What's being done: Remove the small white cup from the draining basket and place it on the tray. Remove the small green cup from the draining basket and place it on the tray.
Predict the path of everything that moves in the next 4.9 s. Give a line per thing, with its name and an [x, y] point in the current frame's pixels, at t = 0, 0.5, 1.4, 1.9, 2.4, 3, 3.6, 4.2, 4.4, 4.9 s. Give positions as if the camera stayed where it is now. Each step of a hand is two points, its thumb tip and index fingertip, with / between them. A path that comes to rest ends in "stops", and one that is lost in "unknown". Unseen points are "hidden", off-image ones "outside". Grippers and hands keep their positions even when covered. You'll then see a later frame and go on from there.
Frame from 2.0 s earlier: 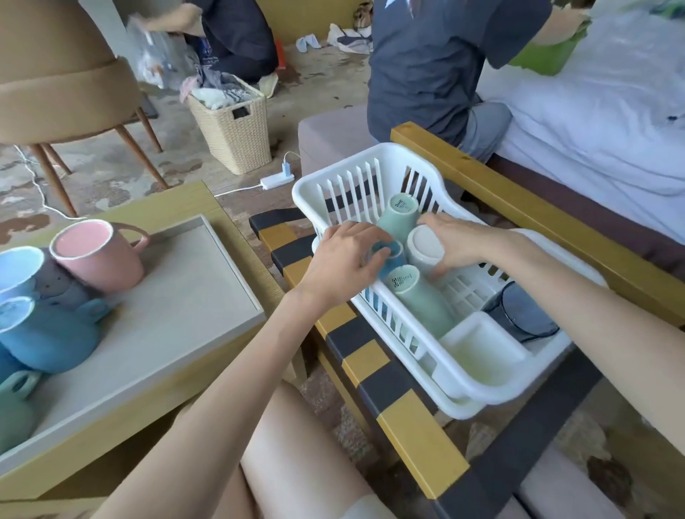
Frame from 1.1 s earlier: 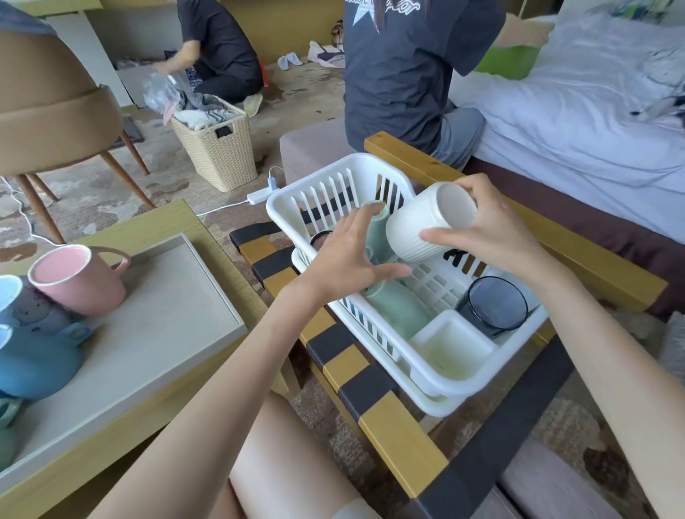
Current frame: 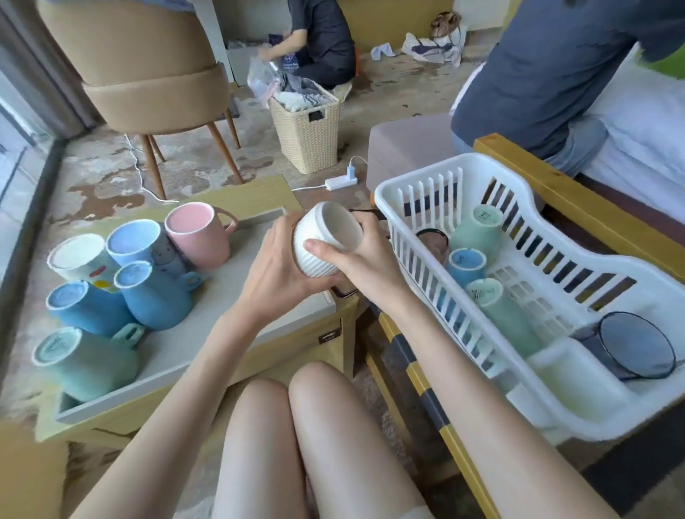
white ribbed mug with black handle: [326, 238] [271, 260] [252, 234] [244, 230] [245, 224] stops
small green mug: [478, 232] [478, 232] [478, 232] [478, 232] [478, 232] [478, 232] [478, 232] [489, 226] [504, 200] [401, 188]
left hand: [343, 277]/[310, 216] [292, 286]/[258, 247] [241, 245]/[226, 228] [211, 232]/[203, 210] [210, 235]/[203, 210] [255, 230]/[257, 211] [476, 219]/[472, 197] [510, 217]/[478, 207] [516, 182]/[497, 171] [389, 173]/[389, 176]
right hand: [306, 243]/[342, 216] [250, 273]/[283, 237] [238, 245]/[261, 205] [236, 246]/[257, 206] [243, 237]/[250, 189] [290, 231]/[293, 198] [520, 246]/[530, 228] [502, 250]/[516, 212] [499, 242]/[526, 186] [416, 224]/[444, 164]

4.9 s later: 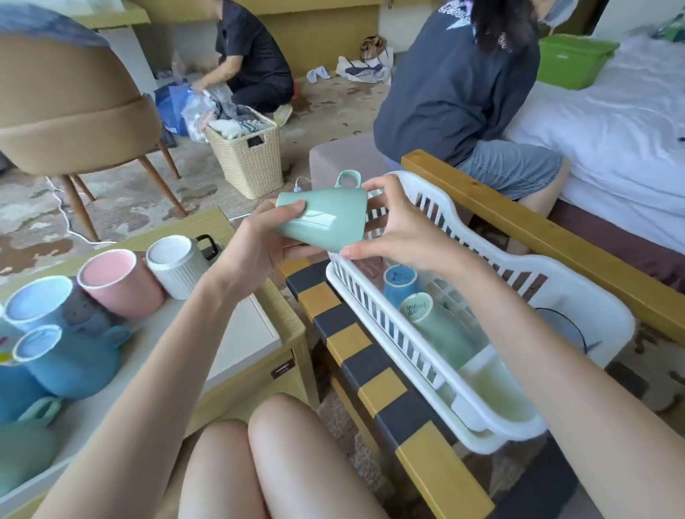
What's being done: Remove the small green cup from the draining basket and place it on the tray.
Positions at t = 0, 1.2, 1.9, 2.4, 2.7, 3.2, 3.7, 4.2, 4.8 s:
small green mug: [324, 217] [170, 335] [178, 336] [136, 337] [126, 335] [131, 323] stops
left hand: [306, 206]/[313, 205] [169, 347]/[161, 308] [144, 319]/[134, 298] [84, 362]/[53, 328] [85, 368]/[56, 328] [82, 369]/[51, 328] [144, 315]/[145, 291] [368, 268]/[369, 256] [374, 275]/[375, 267]
right hand: [340, 253]/[360, 191] [195, 345]/[202, 304] [172, 362]/[187, 306] [131, 357]/[134, 306] [131, 352]/[126, 302] [145, 334]/[138, 285] [197, 308]/[189, 271] [411, 281]/[406, 258] [407, 337]/[419, 293]

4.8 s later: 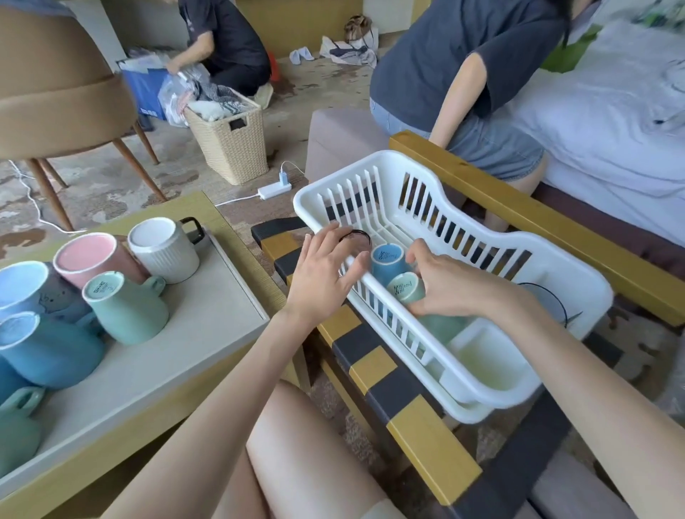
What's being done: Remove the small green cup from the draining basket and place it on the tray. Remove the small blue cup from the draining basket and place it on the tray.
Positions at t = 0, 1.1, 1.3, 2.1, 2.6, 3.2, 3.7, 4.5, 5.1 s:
small green mug: [426, 306] [334, 242] [279, 262] [210, 296] [202, 294] [182, 283] stops
small blue mug: [389, 263] [389, 263] [389, 263] [389, 263] [389, 263] [389, 263] [389, 263] [389, 263] [407, 269]
left hand: [364, 252]/[365, 246] [340, 286]/[318, 219] [286, 299]/[256, 236] [193, 318]/[182, 291] [134, 312]/[126, 273] [138, 319]/[128, 275] [138, 316]/[128, 277] [360, 243]/[366, 240] [363, 249]/[370, 228]
right hand: [398, 313]/[409, 270] [349, 252]/[359, 215] [274, 261]/[299, 234] [183, 308]/[191, 261] [179, 305]/[186, 262] [170, 307]/[179, 255] [179, 304]/[183, 249] [399, 279]/[393, 247] [400, 277]/[413, 249]

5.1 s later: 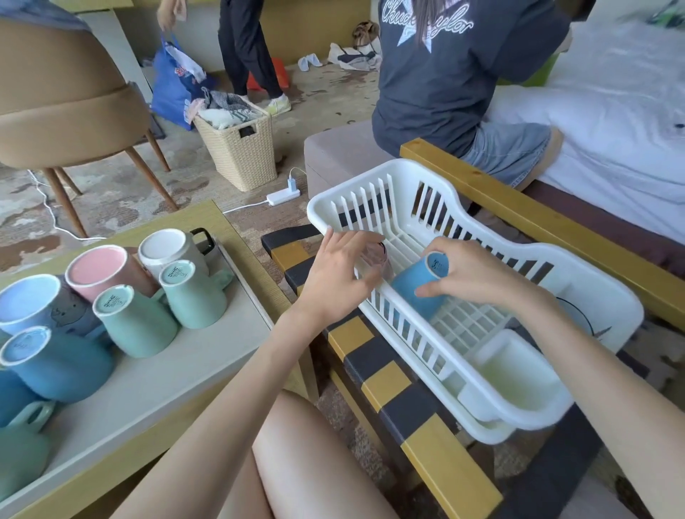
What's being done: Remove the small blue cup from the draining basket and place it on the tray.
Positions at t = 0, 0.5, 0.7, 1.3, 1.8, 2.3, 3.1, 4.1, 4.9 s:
small blue mug: [421, 284] [385, 229] [311, 247] [129, 350] [119, 373] [122, 376] [94, 394] [90, 397] [36, 436]
pale green mug: [21, 455] [21, 455] [21, 455] [21, 455] [21, 455] [21, 455] [21, 455] outside outside
left hand: [375, 264]/[382, 242] [405, 279]/[364, 197] [323, 279]/[292, 225] [147, 372]/[112, 337] [131, 388]/[83, 372] outside outside outside outside
right hand: [413, 293]/[426, 263] [365, 216]/[402, 214] [274, 243]/[323, 227] [99, 376]/[116, 324] [85, 391]/[105, 347] [78, 406]/[102, 352] [42, 429]/[67, 363] [45, 449]/[56, 377] outside

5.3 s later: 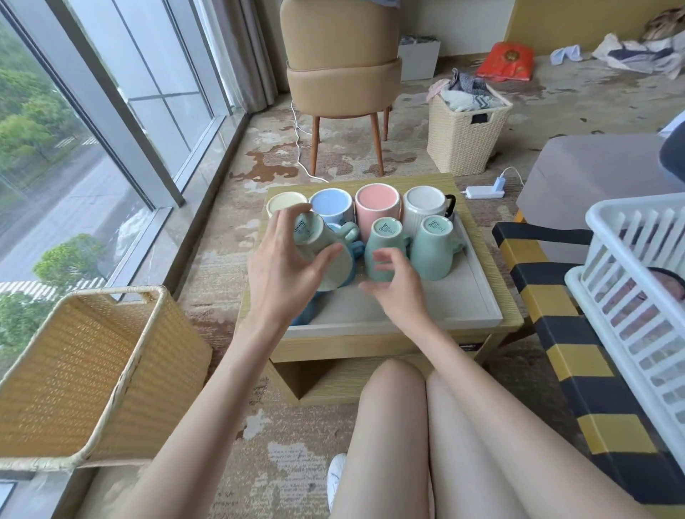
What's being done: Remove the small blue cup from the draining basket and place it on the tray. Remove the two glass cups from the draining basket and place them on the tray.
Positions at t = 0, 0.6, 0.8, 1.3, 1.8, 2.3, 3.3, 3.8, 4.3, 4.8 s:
pale green mug: [323, 249] [350, 285] [341, 289] [335, 290] [327, 292] stops
pink tinted glass cup: [651, 300] [651, 300] [651, 300] [651, 300] [651, 300] [651, 300] outside outside outside outside
left hand: [339, 243]/[310, 207] [368, 290]/[350, 259] [345, 268]/[328, 251] [326, 269]/[311, 259] [479, 240]/[475, 235] [673, 287]/[656, 276] outside outside outside outside
right hand: [360, 284]/[375, 256] [346, 307]/[357, 274] [334, 313]/[354, 275] [328, 318]/[344, 275] [533, 261]/[535, 237] outside outside outside outside outside

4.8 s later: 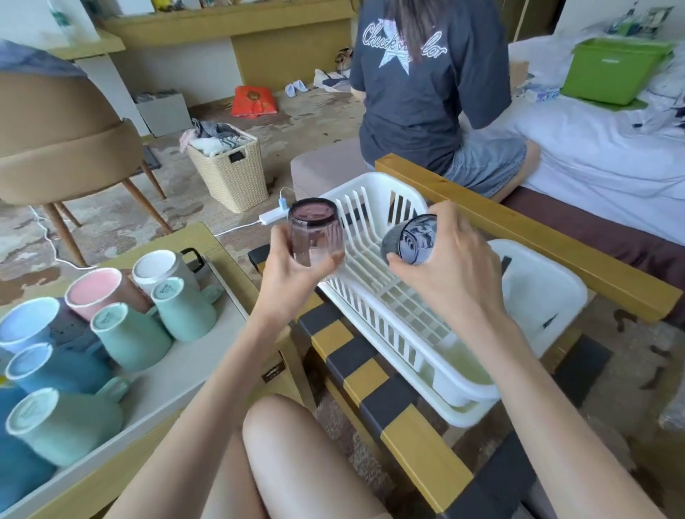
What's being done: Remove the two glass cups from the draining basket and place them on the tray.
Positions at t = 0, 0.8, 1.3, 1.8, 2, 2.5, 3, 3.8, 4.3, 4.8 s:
pink tinted glass cup: [316, 232] [160, 343] [145, 328] [161, 348] [164, 351] [155, 365] [155, 365] [158, 362] [142, 372] [142, 372]
dark blue tinted glass cup: [412, 241] [194, 326] [191, 323] [194, 324] [196, 322] [193, 301] [167, 312] [191, 338] [177, 348] [178, 345]
left hand: [344, 255]/[309, 229] [198, 351]/[156, 337] [181, 339]/[126, 321] [195, 360]/[147, 336] [200, 363]/[148, 341] [175, 313]/[149, 299] [177, 300]/[151, 274] [172, 365]/[160, 325] [150, 378]/[146, 333] [155, 373]/[145, 334]
right hand: [389, 254]/[432, 216] [200, 339]/[206, 288] [198, 349]/[197, 285] [216, 342]/[203, 292] [209, 341]/[206, 284] [208, 291]/[228, 285] [181, 339]/[193, 296] [198, 368]/[208, 308] [185, 372]/[191, 313] [186, 367]/[198, 311]

